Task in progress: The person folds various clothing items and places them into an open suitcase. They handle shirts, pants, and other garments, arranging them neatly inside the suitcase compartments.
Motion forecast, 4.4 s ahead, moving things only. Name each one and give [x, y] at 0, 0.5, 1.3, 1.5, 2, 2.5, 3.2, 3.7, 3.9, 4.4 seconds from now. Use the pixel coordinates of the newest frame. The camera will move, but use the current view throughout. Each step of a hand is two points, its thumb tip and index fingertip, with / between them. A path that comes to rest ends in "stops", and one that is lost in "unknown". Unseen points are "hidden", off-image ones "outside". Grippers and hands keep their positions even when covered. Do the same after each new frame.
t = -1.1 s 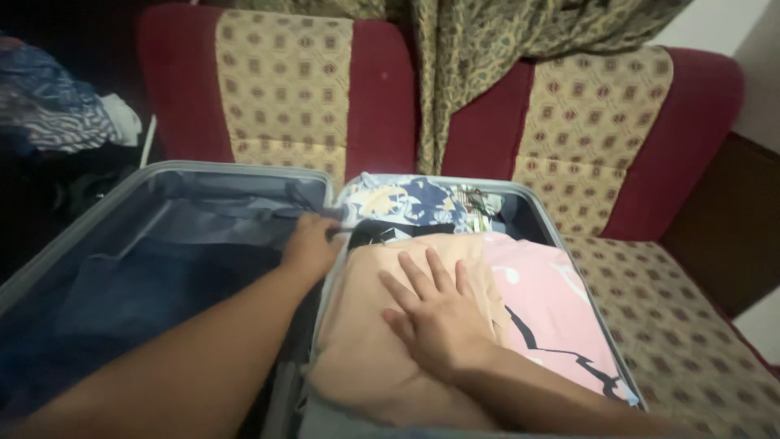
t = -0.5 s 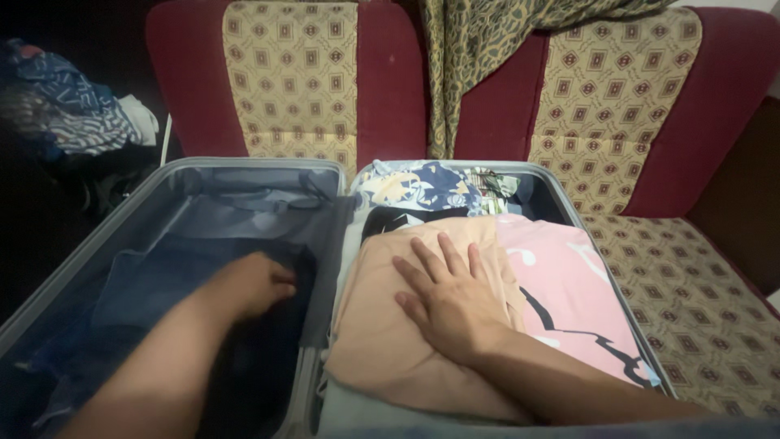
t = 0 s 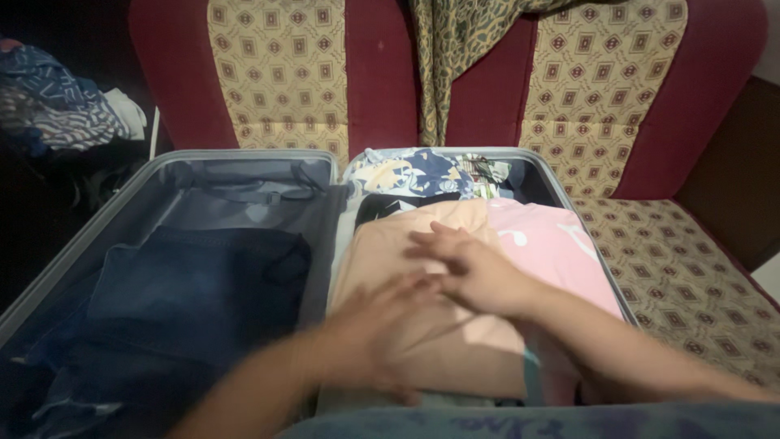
peach folded garment: [420, 305] [429, 297] [414, 333] [410, 303] [258, 221] [227, 210] [294, 192] stops
light blue "See You Later" T-shirt: [366, 402] [366, 402] [366, 402] [366, 402] [366, 402] [366, 402] [366, 402] [389, 332] [391, 327] [319, 228]
left hand: [402, 389]/[428, 294] [420, 396]/[433, 310] [387, 285]/[394, 257] [372, 261]/[378, 242] [209, 189]/[250, 185] [173, 191]/[212, 187] [284, 254]/[268, 225] [385, 313]/[372, 249] [386, 301]/[387, 246] [252, 147]/[266, 143]
right hand: [428, 276]/[407, 254] [453, 247]/[478, 226] [445, 285]/[427, 275] [475, 222]/[441, 243] [382, 212]/[300, 243] [276, 192]/[245, 203] [371, 204]/[367, 195] [410, 289]/[424, 254] [404, 287]/[403, 269] [468, 242]/[391, 252]

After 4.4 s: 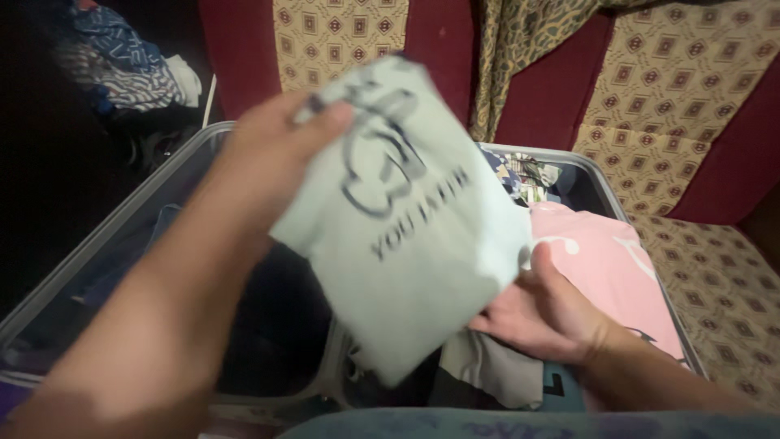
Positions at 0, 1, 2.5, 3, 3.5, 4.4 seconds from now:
light blue "See You Later" T-shirt: [400, 213] [291, 172] [291, 172] [291, 172] [291, 172] hidden
black and white striped shirt: [487, 366] [487, 366] [443, 280] [427, 279] [417, 276] [322, 114]
left hand: [342, 122]/[350, 119] [390, 240]/[371, 183] [427, 306]/[420, 242] [425, 303]/[414, 259] [438, 292]/[423, 252] [256, 72]/[280, 62]
right hand: [541, 250]/[450, 247] [409, 232]/[399, 215] [475, 278]/[465, 235] [449, 294]/[437, 261] [452, 296]/[432, 247] [375, 97]/[363, 67]

